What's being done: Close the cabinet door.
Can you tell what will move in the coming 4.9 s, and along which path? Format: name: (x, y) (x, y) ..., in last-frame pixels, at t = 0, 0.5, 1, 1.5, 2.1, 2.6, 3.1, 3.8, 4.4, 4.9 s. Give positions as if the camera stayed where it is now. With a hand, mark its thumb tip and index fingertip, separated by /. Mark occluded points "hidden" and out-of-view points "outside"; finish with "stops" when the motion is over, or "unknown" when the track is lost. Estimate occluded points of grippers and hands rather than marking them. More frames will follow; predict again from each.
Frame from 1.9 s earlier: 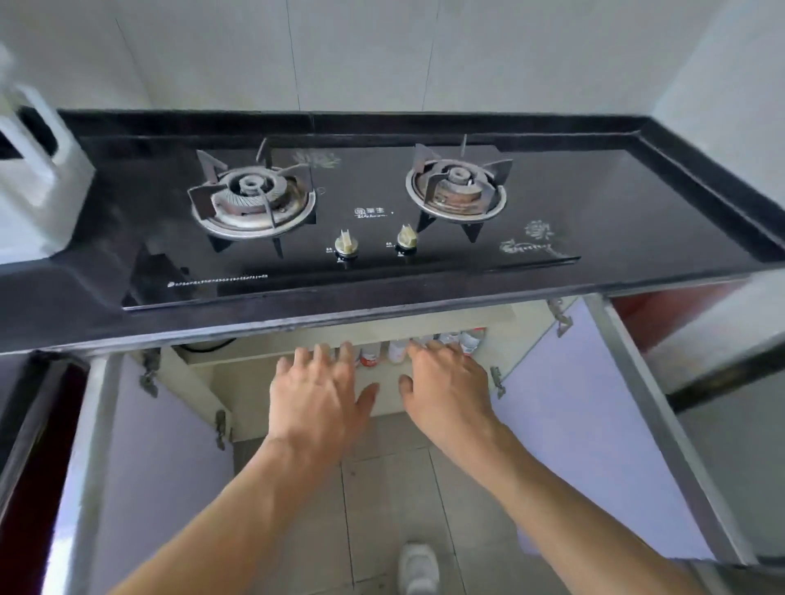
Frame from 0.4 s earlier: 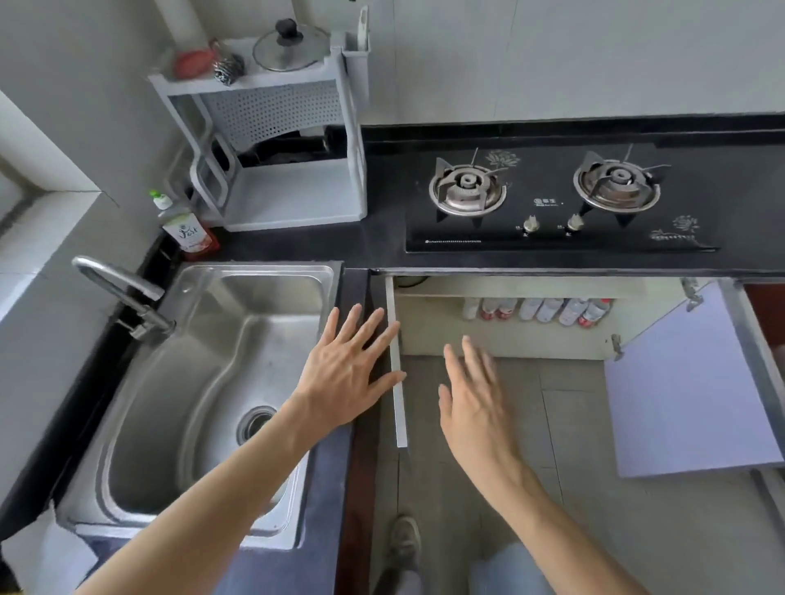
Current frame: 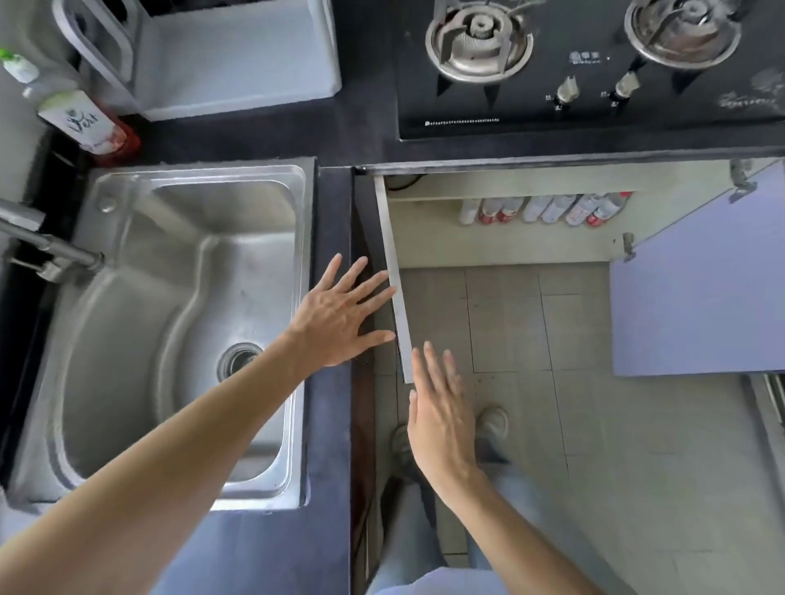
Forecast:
red cabinet door with silver trim and lavender inside: (392, 276) (394, 270) (407, 269) (426, 260) (442, 248) (443, 231) (445, 232) stops
red cabinet door with silver trim and lavender inside: (709, 288) (709, 288) (709, 288) (709, 288) (709, 288) (709, 288) (709, 288) (709, 288) (714, 271) (680, 267)
left hand: (394, 329)/(397, 281) (395, 345)/(404, 301) (428, 341)/(433, 299) (476, 323)/(482, 277) (523, 267)/(515, 232) (544, 232)/(525, 199) (544, 228)/(529, 190) (643, 253)/(592, 234) outside outside
right hand: (416, 394)/(420, 348) (413, 417)/(414, 372) (418, 390)/(449, 359) (480, 344)/(515, 320) (535, 285)/(562, 257) (557, 246)/(574, 211) (565, 245)/(575, 198) (696, 251)/(685, 221) outside outside

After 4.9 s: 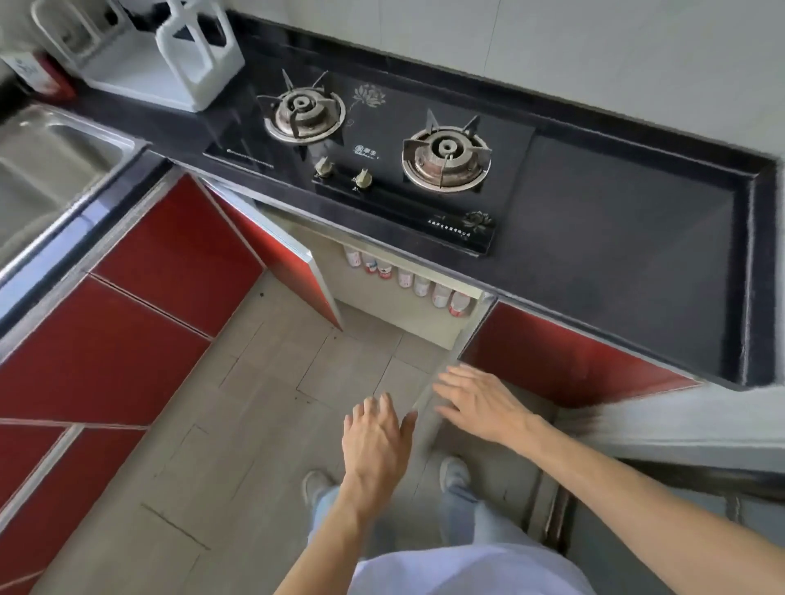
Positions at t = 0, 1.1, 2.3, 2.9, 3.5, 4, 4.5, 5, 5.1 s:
red cabinet door with silver trim and lavender inside: (282, 254) (282, 254) (282, 254) (282, 254) (282, 254) (282, 254) (278, 241) stops
red cabinet door with silver trim and lavender inside: (451, 368) (428, 373) (410, 312) (411, 293) (393, 283) (382, 276) stops
left hand: (411, 408)/(388, 414) (417, 416)/(379, 401) (360, 314)/(346, 285) (356, 289)/(351, 262) (299, 286)/(308, 252) (288, 294)/(294, 261) (305, 294)/(303, 262) (308, 293)/(304, 258) (310, 290)/(306, 256)
right hand: (438, 408)/(444, 393) (448, 414)/(419, 362) (387, 341)/(387, 285) (373, 316)/(389, 265) (349, 313)/(370, 263) (314, 319)/(327, 276) (330, 306)/(333, 268) (336, 304)/(338, 265) (338, 301)/(339, 263)

